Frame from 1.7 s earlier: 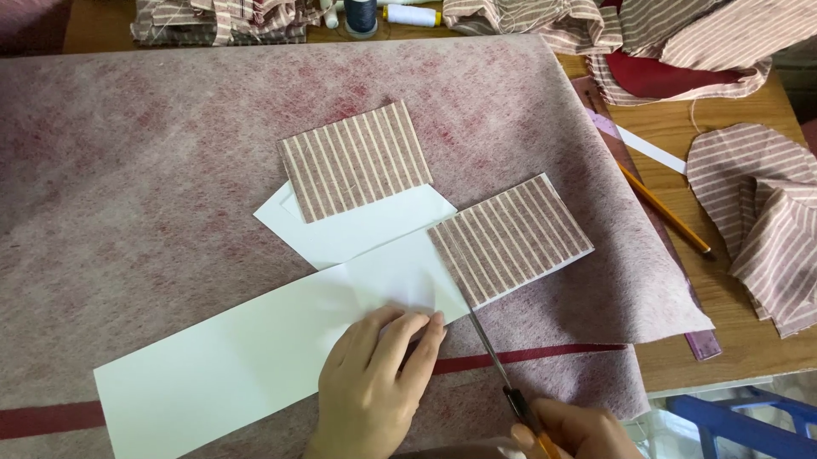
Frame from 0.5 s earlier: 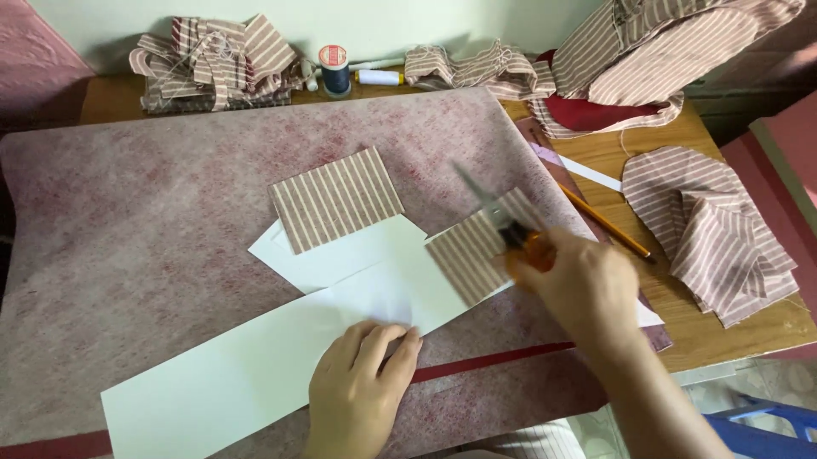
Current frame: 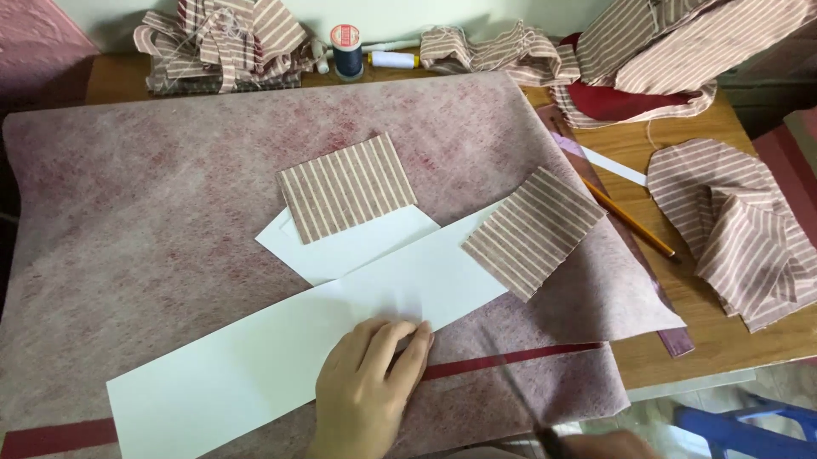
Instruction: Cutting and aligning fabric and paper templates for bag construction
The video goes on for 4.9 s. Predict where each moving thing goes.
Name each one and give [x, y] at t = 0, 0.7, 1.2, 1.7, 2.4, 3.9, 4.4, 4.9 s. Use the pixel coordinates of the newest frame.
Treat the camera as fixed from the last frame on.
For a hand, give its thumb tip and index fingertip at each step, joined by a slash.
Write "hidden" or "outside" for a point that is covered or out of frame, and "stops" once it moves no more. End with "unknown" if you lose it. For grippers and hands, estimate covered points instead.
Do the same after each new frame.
orange-handled scissors: [544, 433] [503, 393] [506, 394] [507, 392] [508, 387] [491, 356] [486, 343] [611, 302]
long white paper strip: [278, 356] [278, 356] [278, 356] [278, 356] [278, 356] [260, 335] [254, 329] [246, 353]
left hand: [418, 331]/[424, 329] [414, 331]/[423, 328] [410, 331]/[423, 330] [409, 330]/[422, 329] [416, 326]/[417, 330] [420, 327]/[416, 345] [419, 330]/[418, 344] [416, 325]/[408, 335]
right hand: [537, 415]/[580, 418] [495, 422]/[530, 445] [500, 424]/[526, 447] [503, 426]/[531, 445] [509, 415]/[529, 443] [491, 383]/[502, 408] [483, 367]/[493, 400] [614, 333]/[606, 334]

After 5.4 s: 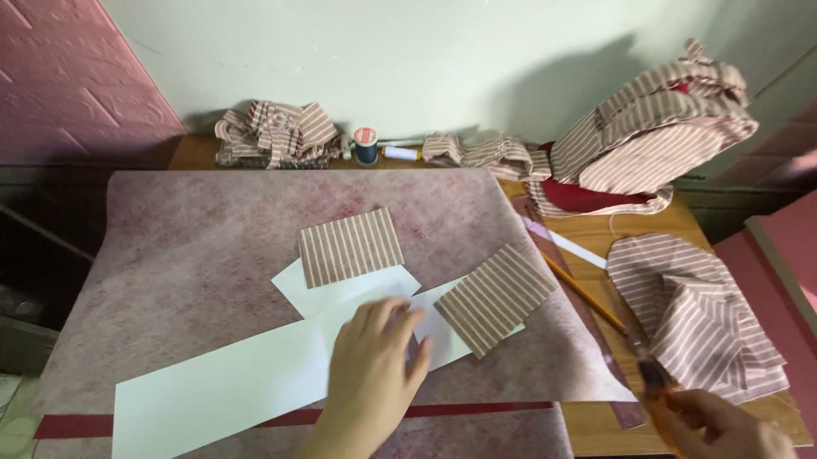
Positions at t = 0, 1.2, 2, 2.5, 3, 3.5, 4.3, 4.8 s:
orange-handled scissors: [652, 374] [480, 280] [494, 247] stops
striped fabric rectangle: [495, 300] [378, 198] [487, 238] [495, 301] [481, 254] [458, 239] stops
white paper rectangle: [447, 329] [421, 184] [453, 278] [463, 249] [439, 239] [495, 213] [492, 259] [493, 267]
left hand: [429, 338]/[421, 312] [418, 189]/[415, 168] [465, 260]/[469, 224] [442, 232]/[455, 210] [454, 229]/[463, 220] [442, 229]/[447, 206] stops
right hand: [658, 410]/[666, 406] [487, 305]/[498, 290] [523, 214]/[508, 215] [522, 250]/[499, 246] [490, 228]/[501, 239] [480, 232]/[486, 221] stops

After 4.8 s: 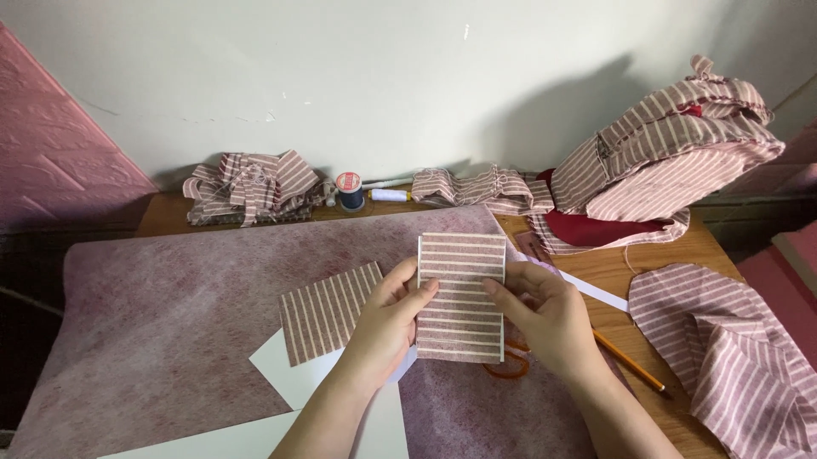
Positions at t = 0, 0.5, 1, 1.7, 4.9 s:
striped fabric rectangle: [461, 297] [458, 284] [432, 279] [443, 310] [427, 274]
white paper rectangle: [502, 325] [499, 308] [455, 261] [453, 259] [451, 310]
left hand: [436, 284]/[446, 254] [426, 275]/[428, 250] [478, 315]/[476, 268] [417, 266]/[425, 256] [357, 249]/[333, 212]
right hand: [487, 288]/[483, 275] [495, 282]/[492, 277] [472, 309]/[476, 291] [501, 277]/[485, 268] [610, 240]/[635, 217]

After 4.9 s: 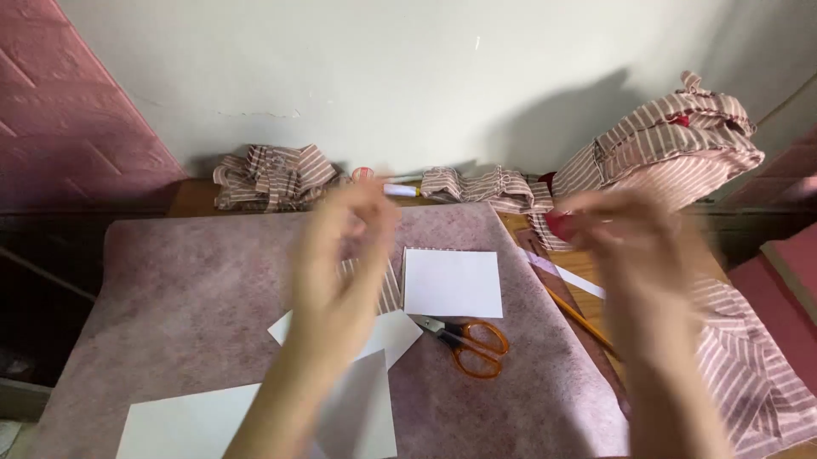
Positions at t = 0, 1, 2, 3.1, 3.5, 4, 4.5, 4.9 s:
striped fabric rectangle: [434, 251] [395, 256] [463, 228] [463, 231] [452, 228] [442, 229] [444, 223] [441, 229]
white paper rectangle: [453, 283] [452, 270] [455, 270] [458, 273] [454, 267] [447, 267] stops
left hand: [374, 226]/[354, 194] [431, 273]/[402, 271] [416, 267]/[416, 249] [413, 279]/[412, 251] [408, 277]/[406, 251] [414, 268]/[407, 247] [422, 269]/[416, 254] [421, 266]/[413, 260]
right hand: [597, 229]/[619, 209] [469, 282]/[482, 263] [492, 254]/[508, 222] [484, 259]/[507, 221] [476, 259]/[495, 220] [473, 268]/[493, 227] [480, 261]/[484, 242] [481, 262]/[482, 247]

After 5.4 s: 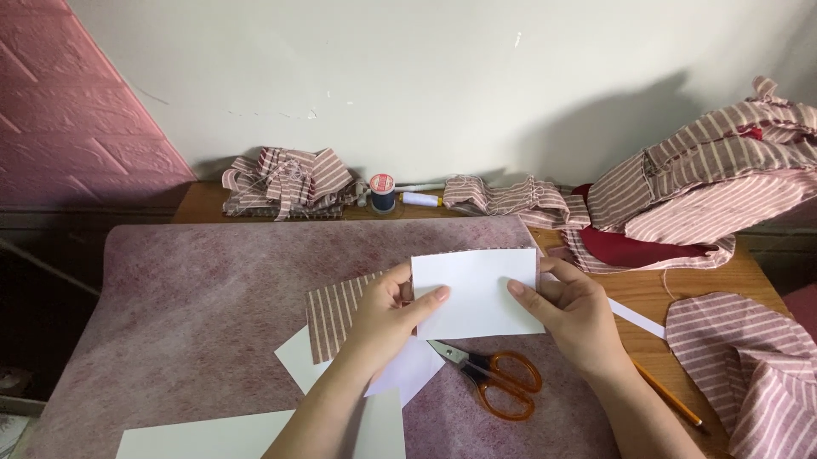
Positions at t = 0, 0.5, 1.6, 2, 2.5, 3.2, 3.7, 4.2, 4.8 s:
striped fabric rectangle: [472, 250] [532, 268] [408, 281] [414, 275] [444, 284] [427, 289] [405, 265] [483, 246] [411, 284]
white paper rectangle: [476, 293] [474, 290] [472, 290] [465, 290] [455, 287] [467, 301] [466, 298] [468, 297] [468, 288]
left hand: [447, 293]/[439, 284] [448, 285]/[438, 277] [448, 294]/[437, 290] [438, 291]/[428, 285] [431, 284]/[427, 270] [438, 291]/[434, 274] [436, 295]/[422, 276] [441, 303]/[427, 280] [427, 282]/[422, 274]

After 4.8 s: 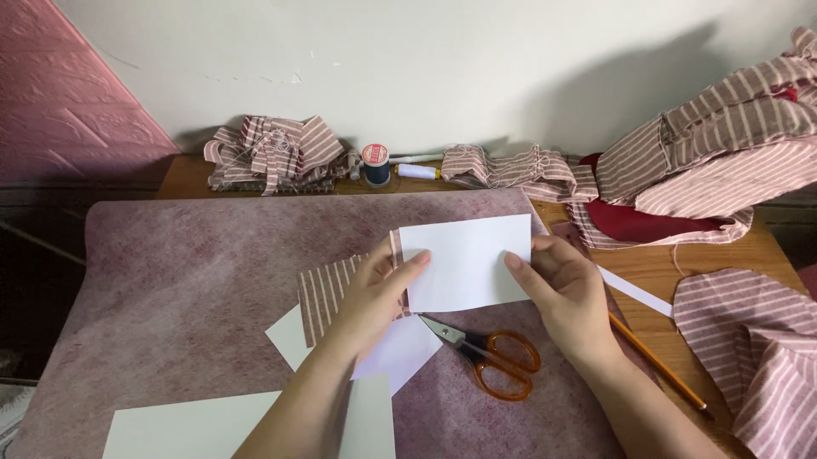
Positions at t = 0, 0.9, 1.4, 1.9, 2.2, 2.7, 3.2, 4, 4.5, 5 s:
orange-handled scissors: [476, 348] [476, 348] [476, 348] [484, 346] [518, 333] [549, 312] [547, 258] [490, 291] [473, 307] [480, 296]
striped fabric rectangle: [398, 261] [427, 259] stops
white paper rectangle: [466, 263] [477, 260] [414, 215] [350, 199] [351, 198] [324, 200] [448, 248] [349, 202] [371, 203] [346, 198]
left hand: [423, 257]/[418, 248] [391, 242]/[376, 214] [407, 248]/[413, 236] [347, 223]/[357, 215] [347, 224]/[350, 210] [322, 220]/[330, 211] [432, 262]/[427, 265] [336, 224]/[346, 218] [350, 225]/[363, 234] [332, 223]/[344, 229]
right hand: [502, 259]/[506, 244] [527, 257]/[529, 241] [488, 291]/[510, 263] [496, 368]/[515, 353] [543, 358]/[549, 342] [575, 329]/[559, 328] [501, 282]/[512, 270] [490, 309]/[491, 288] [465, 329]/[491, 338] [470, 316]/[502, 331]

